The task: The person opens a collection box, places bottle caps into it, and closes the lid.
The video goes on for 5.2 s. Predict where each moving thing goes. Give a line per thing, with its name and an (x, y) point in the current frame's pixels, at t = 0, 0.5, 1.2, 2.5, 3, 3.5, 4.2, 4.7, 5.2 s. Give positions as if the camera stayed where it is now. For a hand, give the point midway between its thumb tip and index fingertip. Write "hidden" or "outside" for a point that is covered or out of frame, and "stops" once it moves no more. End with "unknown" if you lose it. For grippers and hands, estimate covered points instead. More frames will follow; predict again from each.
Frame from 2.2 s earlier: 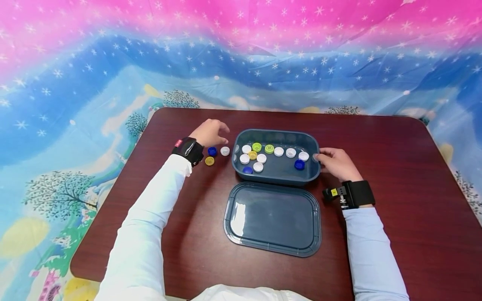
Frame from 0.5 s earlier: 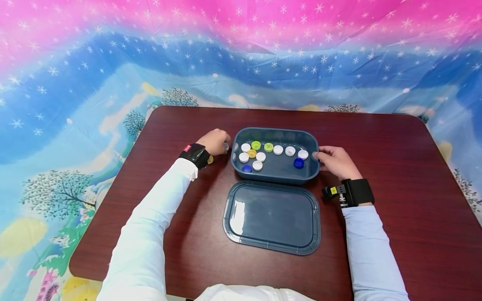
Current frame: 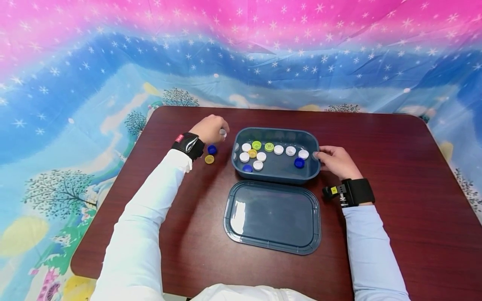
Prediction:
white bottle cap: (223, 133) (244, 127) (285, 153) hidden hidden hidden (288, 160) stops
left hand: (227, 135) (249, 130) (285, 157) (293, 162) (294, 163) (295, 163) (285, 145) (247, 130) (219, 141)

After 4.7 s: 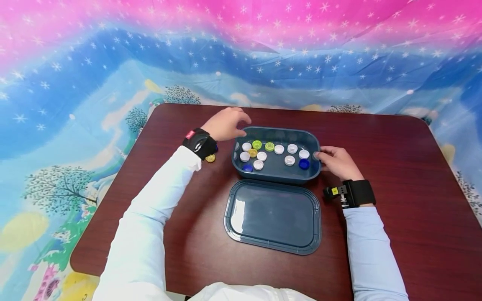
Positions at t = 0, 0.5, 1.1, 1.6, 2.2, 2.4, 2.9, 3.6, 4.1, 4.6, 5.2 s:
blue bottle cap: (215, 149) (215, 149) (215, 147) (215, 146) (215, 137) (220, 131) (243, 125) (272, 141) (280, 152) (281, 157) (281, 157)
left hand: (249, 129) (221, 139) (221, 149) (219, 148) (220, 139) (225, 134) (249, 129) (276, 146) (282, 157) (280, 161) (281, 162)

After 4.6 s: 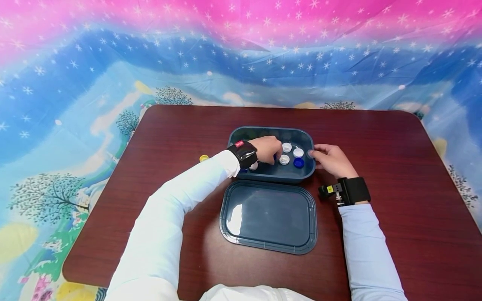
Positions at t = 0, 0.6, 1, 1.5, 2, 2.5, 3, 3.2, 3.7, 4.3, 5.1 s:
left hand: (274, 161) (275, 161) (274, 161) (273, 159) (276, 157) (272, 148) (247, 138) (235, 139) (214, 149) (209, 159) (209, 159)

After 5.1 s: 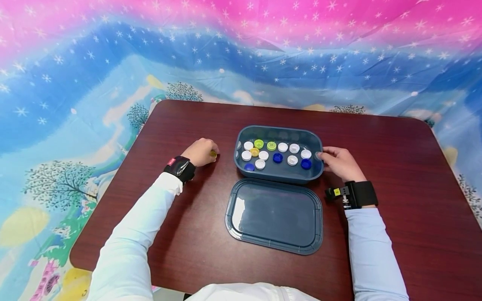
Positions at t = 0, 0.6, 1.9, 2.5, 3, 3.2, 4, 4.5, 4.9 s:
yellow bottle cap: (213, 153) (214, 140) (267, 130) (284, 153) (288, 166) (289, 168) (288, 172) stops
left hand: (218, 156) (218, 144) (270, 135) (287, 157) (287, 162) (288, 164) (290, 173) stops

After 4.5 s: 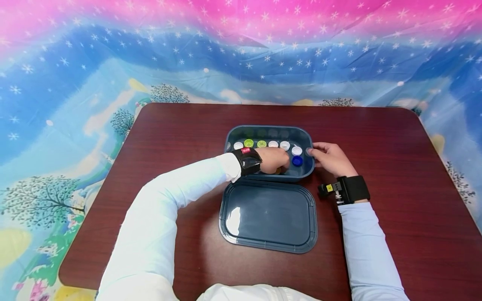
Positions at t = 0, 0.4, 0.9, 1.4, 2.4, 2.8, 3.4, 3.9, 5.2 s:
left hand: (280, 171) (279, 171) (281, 166) (254, 143) (227, 146) (227, 146) (218, 143) (216, 175) (221, 218)
right hand: (311, 147) (310, 147) (311, 147) (310, 147) (309, 147) (309, 147) (319, 150) (324, 175) (317, 232)

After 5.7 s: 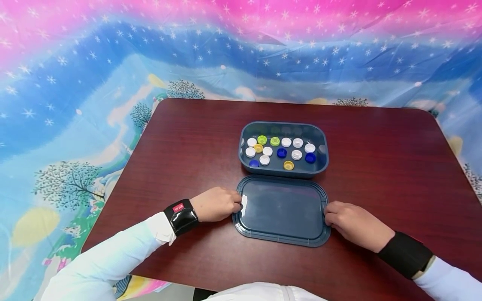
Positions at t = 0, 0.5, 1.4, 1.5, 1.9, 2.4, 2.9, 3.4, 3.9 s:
blue-gray plastic box lid: (282, 210) (284, 211) (293, 177) (293, 172) (291, 151) (286, 137) (285, 140) (283, 144) (283, 145)
left hand: (235, 211) (232, 209) (235, 178) (236, 170) (239, 141) (242, 120) (244, 124) (244, 128) (246, 130)
right hand: (329, 226) (329, 223) (347, 189) (347, 182) (348, 147) (334, 127) (328, 130) (324, 134) (326, 135)

